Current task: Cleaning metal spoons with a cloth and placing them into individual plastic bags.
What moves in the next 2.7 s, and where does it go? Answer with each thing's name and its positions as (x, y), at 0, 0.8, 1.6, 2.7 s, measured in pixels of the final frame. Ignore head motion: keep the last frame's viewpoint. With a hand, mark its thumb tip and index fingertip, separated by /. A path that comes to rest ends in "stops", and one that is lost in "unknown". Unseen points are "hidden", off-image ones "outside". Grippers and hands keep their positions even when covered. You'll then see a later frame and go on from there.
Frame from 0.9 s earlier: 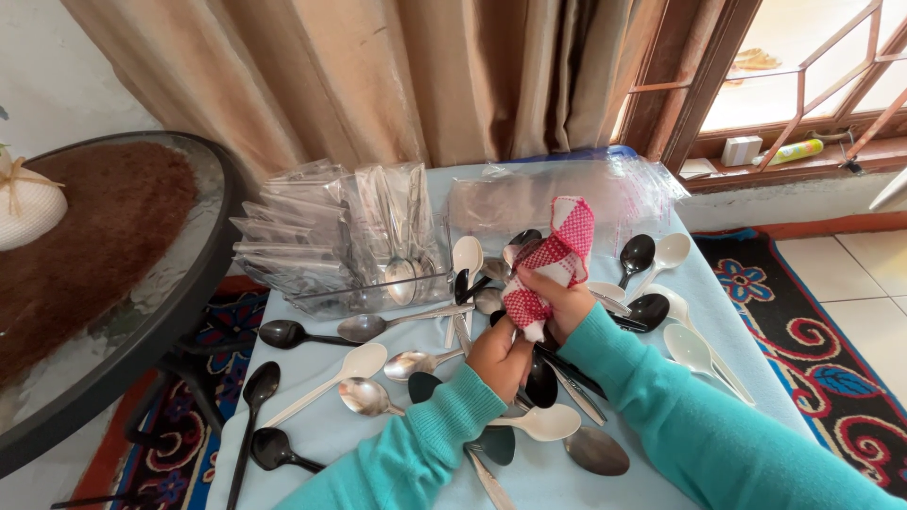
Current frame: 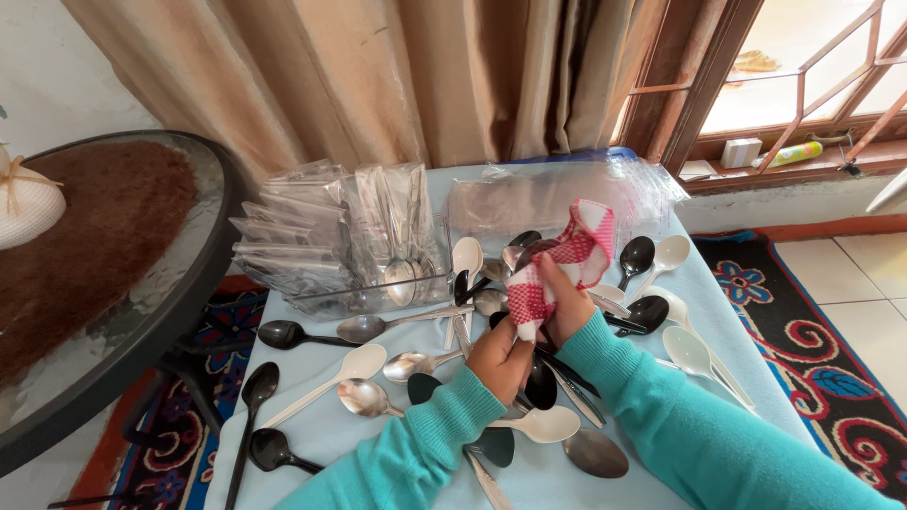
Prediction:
right hand: (542, 258)/(536, 254) (528, 268)/(531, 257) (524, 264)/(529, 256) (520, 268)/(527, 252)

